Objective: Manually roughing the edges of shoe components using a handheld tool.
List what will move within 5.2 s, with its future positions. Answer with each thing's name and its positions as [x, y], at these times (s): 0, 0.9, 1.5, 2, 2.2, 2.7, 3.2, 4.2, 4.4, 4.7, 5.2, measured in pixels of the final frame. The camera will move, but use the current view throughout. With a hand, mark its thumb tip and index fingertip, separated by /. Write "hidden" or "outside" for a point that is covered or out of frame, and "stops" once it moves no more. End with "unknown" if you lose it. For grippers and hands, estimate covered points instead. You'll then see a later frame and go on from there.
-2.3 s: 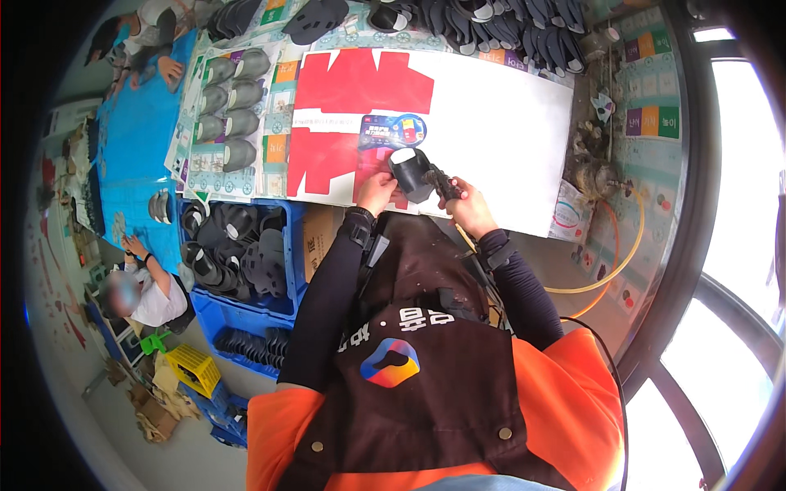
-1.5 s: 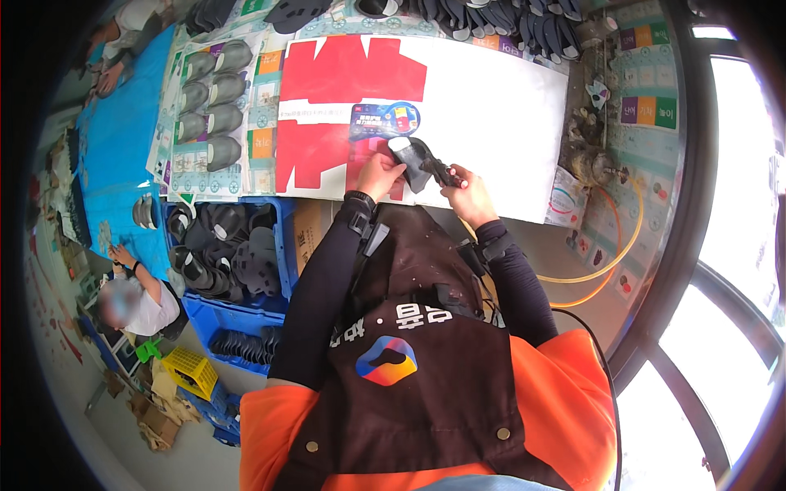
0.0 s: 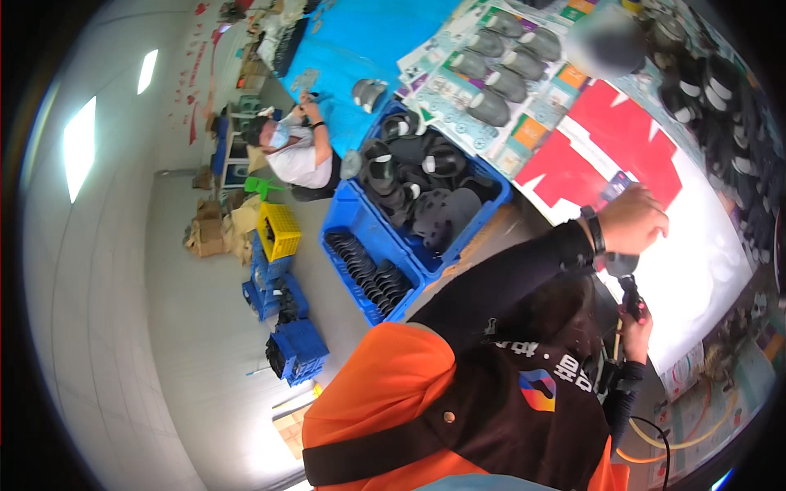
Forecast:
black pneumatic spray gun: [631, 298] [614, 293] [612, 279] [620, 294] [620, 292] [616, 295] [644, 289] [671, 308] stops
black toe cap with white patch: [623, 259] [611, 252] [608, 250] [609, 250] [611, 253] [605, 233] [622, 243] [447, 112] [431, 92] stops
left hand: [652, 233]/[657, 236] [626, 248]/[627, 246] [620, 244]/[622, 242] [622, 246]/[625, 244] [626, 248]/[628, 245] [594, 219]/[591, 220] [612, 241]/[604, 235] [431, 122]/[428, 121] [425, 112]/[422, 113] [438, 102]/[437, 104] [445, 134]/[446, 138]
right hand: [625, 312]/[628, 300] [612, 308]/[614, 299] [610, 290]/[611, 279] [615, 306]/[616, 301] [617, 305]/[617, 298] [616, 314]/[617, 308] [635, 305]/[638, 297] [666, 311]/[682, 305] [660, 302]/[672, 292] [641, 273]/[650, 260] [415, 178]/[400, 160]

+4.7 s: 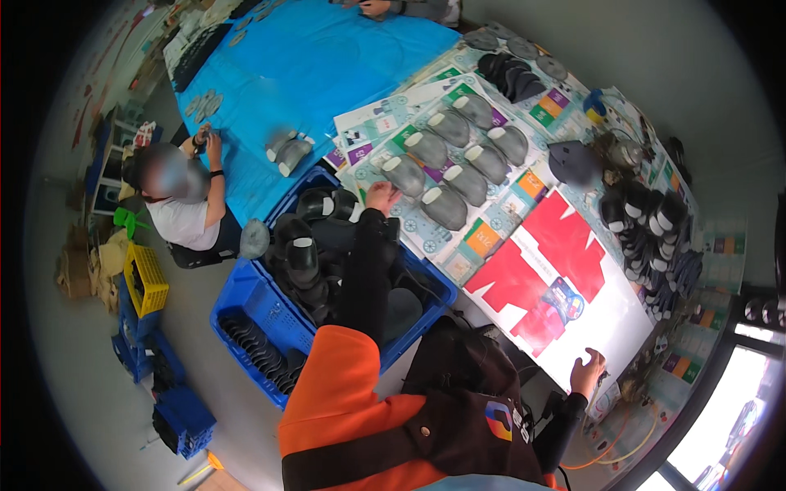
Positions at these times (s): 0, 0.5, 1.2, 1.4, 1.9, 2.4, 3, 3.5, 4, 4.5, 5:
black toe cap with white patch: [404, 174] [404, 174] [404, 174] [404, 174] [404, 174] [404, 174] [405, 178] [391, 185] [378, 154] stops
printed sheet holding grey toe caps: [450, 168] [450, 168] [450, 168] [450, 168] [450, 168] [450, 168] [449, 166] [427, 167] [411, 142] stops
left hand: [389, 180]/[387, 181] [389, 218]/[387, 222] [386, 215]/[381, 221] [399, 215]/[393, 220] [397, 207]/[385, 217] [399, 208]/[396, 213] [398, 209]/[398, 204] [390, 220]/[389, 214] [385, 190]/[383, 190] [405, 218]/[411, 221] [379, 331]/[385, 327]
right hand: [581, 363]/[588, 352] [476, 352]/[455, 328] [460, 302]/[459, 304] [501, 311]/[498, 313] [572, 332]/[571, 329] [584, 341]/[582, 340] [566, 339]/[565, 336] [564, 339]/[563, 339] [558, 336]/[557, 337] [540, 309]/[541, 309] [517, 339]/[517, 335]

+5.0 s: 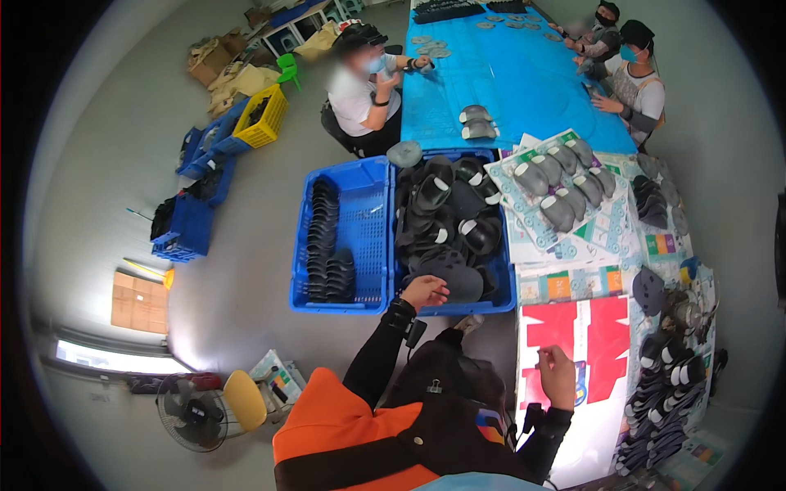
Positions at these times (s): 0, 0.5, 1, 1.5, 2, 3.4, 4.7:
black toe cap with white patch: [432, 193] [432, 193] [432, 193] [434, 190] [434, 198] [561, 317] [543, 421]
left hand: [441, 282]/[446, 285] [424, 282]/[427, 283] [426, 258]/[427, 259] [428, 200]/[414, 191] [429, 192]/[428, 184] [546, 317]/[546, 304] [533, 407]/[532, 400]
right hand: [544, 354]/[544, 353] [534, 371]/[535, 369] [521, 363]/[523, 362] [493, 323]/[527, 292] [495, 327]/[511, 308] [554, 321]/[571, 323] [522, 475]/[535, 478]

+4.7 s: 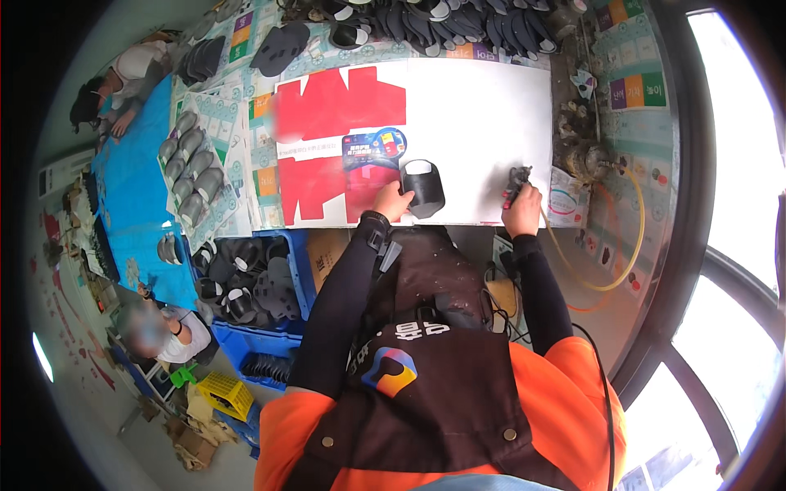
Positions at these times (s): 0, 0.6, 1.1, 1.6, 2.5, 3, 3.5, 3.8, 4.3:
black pneumatic spray gun: [517, 183] [461, 198] [445, 195] [444, 197] [435, 205] [456, 193] [468, 88] [465, 203] [497, 251]
left hand: [411, 192]/[405, 190] [422, 195]/[421, 201] [417, 188]/[416, 192] [415, 186]/[414, 193] [284, 219]/[293, 212] [276, 249]/[286, 243] [200, 333]/[210, 347] [303, 275]/[298, 286] [384, 206]/[385, 196]
right hand: [513, 203]/[523, 185] [475, 207]/[469, 197] [465, 204]/[456, 193] [464, 205]/[455, 194] [454, 208]/[449, 193] [471, 189]/[471, 182] [507, 101]/[502, 105] [479, 211]/[471, 200] [499, 264]/[500, 247]

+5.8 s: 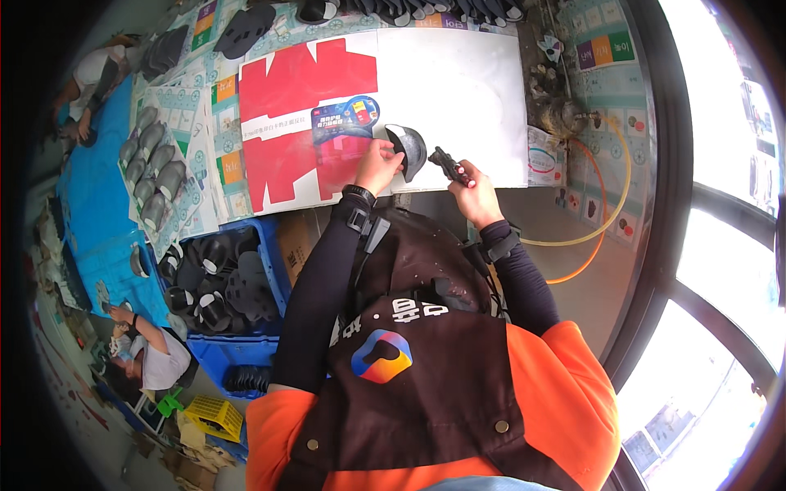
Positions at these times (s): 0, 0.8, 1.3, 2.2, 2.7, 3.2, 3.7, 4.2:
black pneumatic spray gun: [450, 167] [446, 177] [440, 197] [411, 189] [417, 191] [450, 190] [458, 162] [486, 149]
black toe cap with white patch: [407, 150] [399, 152] [400, 160] [391, 165] [392, 157] [398, 155] [399, 153] [329, 137]
left hand: [402, 154]/[391, 147] [384, 147]/[377, 152] [408, 131]/[411, 123] [396, 155]/[402, 149] [402, 130]/[402, 124] [375, 157]/[376, 157] [374, 158]/[370, 163] [306, 155]/[311, 154]
right hand: [456, 185]/[459, 179] [450, 195]/[452, 189] [444, 210]/[444, 201] [405, 202]/[409, 193] [415, 206]/[416, 199] [446, 206]/[447, 196] [454, 180]/[455, 163] [486, 164]/[496, 150]

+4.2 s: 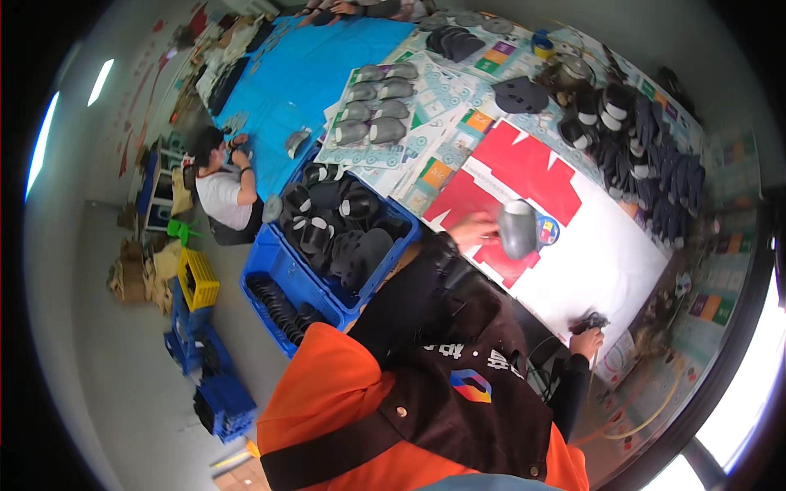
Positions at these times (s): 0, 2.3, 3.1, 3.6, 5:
black pneumatic spray gun: [588, 323] hidden [594, 326] [594, 321] [572, 306]
black toe cap with white patch: [314, 237] [305, 224] [575, 264] [561, 273] [566, 276]
left hand: [496, 225]/[498, 226] [321, 243]/[313, 245] [548, 261]/[540, 251] [519, 261]/[509, 254] [535, 271]/[528, 264]
right hand: [579, 333]/[593, 330] [548, 299]/[554, 293] [554, 269]/[564, 266] [570, 330]/[587, 324] [558, 319]/[558, 313]

